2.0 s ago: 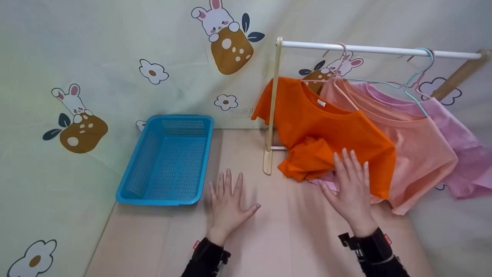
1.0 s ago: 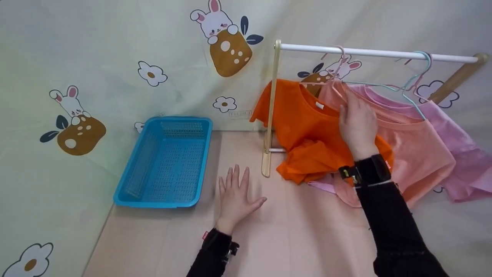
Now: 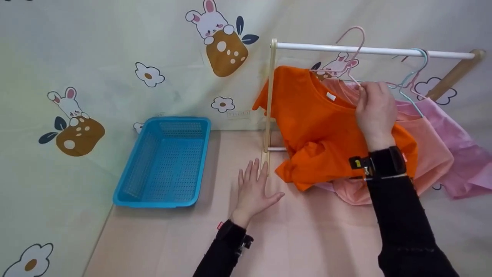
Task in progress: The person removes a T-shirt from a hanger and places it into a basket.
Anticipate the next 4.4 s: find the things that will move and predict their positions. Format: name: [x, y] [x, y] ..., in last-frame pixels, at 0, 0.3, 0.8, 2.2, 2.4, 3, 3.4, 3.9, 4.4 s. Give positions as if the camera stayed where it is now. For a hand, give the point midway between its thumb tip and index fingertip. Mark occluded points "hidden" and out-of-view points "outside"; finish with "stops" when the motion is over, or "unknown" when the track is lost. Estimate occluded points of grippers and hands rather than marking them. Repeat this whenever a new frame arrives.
orange T-shirt: [331, 135] [329, 146] [334, 169] [308, 173] [303, 173] [290, 173] [289, 183] [281, 186] [285, 187]
light pink hanger: [346, 74] [343, 92] [343, 129] [332, 144] [331, 144] [336, 138] [327, 135] [315, 114] [315, 124]
left hand: [272, 180] [268, 178] [264, 175] [238, 156] [232, 155] [220, 152] [249, 165] [264, 185] [249, 184]
right hand: [357, 89] [355, 107] [355, 137] [331, 151] [329, 151] [332, 149] [326, 146] [313, 128] [318, 129]

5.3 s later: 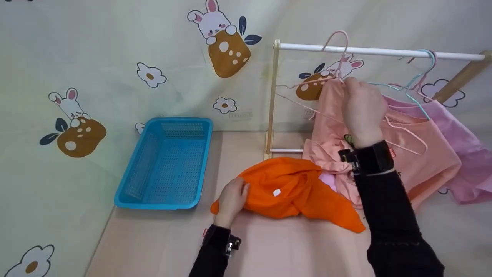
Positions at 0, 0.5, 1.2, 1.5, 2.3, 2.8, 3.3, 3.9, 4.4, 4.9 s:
orange T-shirt: [286, 191] [286, 190] [287, 192] [288, 194] [282, 193] [277, 196] [276, 197] [258, 186] [188, 149] [165, 139]
light pink hanger: [338, 79] [311, 73] [295, 84] stops
left hand: [245, 188] [246, 187] [256, 184] [263, 189] [253, 196] [259, 198] [273, 197] [251, 188] [197, 151] [165, 135]
right hand: [344, 86] [318, 79] [301, 97] [283, 143] [300, 189] [288, 193] [277, 200] [280, 190] [311, 185] [316, 186]

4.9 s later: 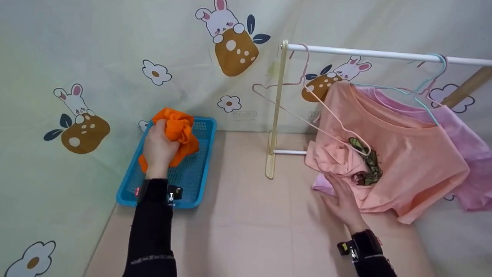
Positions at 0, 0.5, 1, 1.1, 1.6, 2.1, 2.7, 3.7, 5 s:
orange T-shirt: [177, 137] [187, 153] [190, 149] [179, 158] stops
peach T-shirt: [392, 154] [392, 154] [392, 154] [392, 154] [392, 154] [392, 154] [392, 154] [363, 160] [318, 177]
light blue hanger: [415, 93] [415, 93] [415, 93] [415, 93] [415, 93] [416, 93] [414, 92] [384, 131] [308, 195]
left hand: [169, 134] [171, 140] [186, 146] [188, 148] [204, 156] [220, 165] [232, 176] [237, 182] [252, 181]
right hand: [321, 188] [325, 184] [363, 146] [373, 138] [413, 111] [417, 104] [420, 99] [385, 141] [305, 196]

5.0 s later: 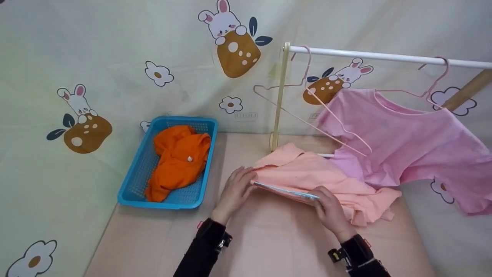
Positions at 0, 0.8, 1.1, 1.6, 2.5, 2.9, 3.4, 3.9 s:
peach T-shirt: [319, 178] [307, 182] [297, 186] [296, 193] [301, 200] stops
light blue hanger: [309, 197] [313, 184] [287, 174] [283, 161] [347, 148] [381, 106] [350, 76] [323, 81]
left hand: [253, 182] [242, 185] [261, 196] [260, 206] [247, 210] [247, 211] [249, 211] [253, 212]
right hand: [306, 198] [314, 191] [290, 181] [285, 166] [349, 155] [382, 111] [354, 77] [331, 87]

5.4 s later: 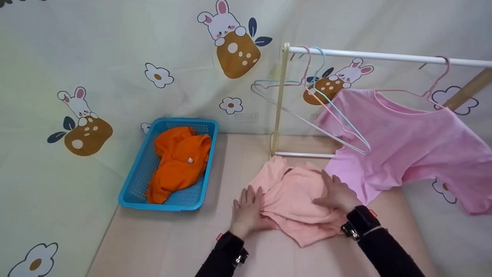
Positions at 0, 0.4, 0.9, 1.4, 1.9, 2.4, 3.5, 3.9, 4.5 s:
peach T-shirt: [300, 202] [298, 202] [288, 206] [280, 199] [271, 189] [237, 165] [164, 146] [175, 166] [176, 169]
left hand: [264, 209] [267, 209] [271, 207] [276, 198] [263, 193] [229, 168] [164, 142] [181, 171] [183, 171]
right hand: [315, 188] [312, 193] [291, 201] [277, 195] [283, 195] [319, 198] [337, 202] [343, 193] [375, 160]

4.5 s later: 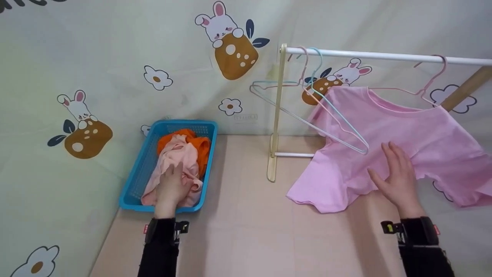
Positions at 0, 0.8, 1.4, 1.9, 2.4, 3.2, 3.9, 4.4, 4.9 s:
pink T-shirt: [391, 137] [391, 137] [391, 137] [389, 140] [387, 139] [384, 136] [380, 132] [351, 168] [334, 178]
darker pink hanger: [421, 95] [421, 95] [421, 95] [422, 94] [425, 92] [425, 86] [423, 90] [383, 149] [352, 182]
left hand: [183, 173] [205, 172] [227, 181] [244, 195] [246, 202] [248, 207] [250, 209] [249, 209] [253, 204]
right hand: [374, 160] [413, 116] [429, 103] [428, 104] [432, 102] [433, 95] [429, 99] [386, 155] [354, 187]

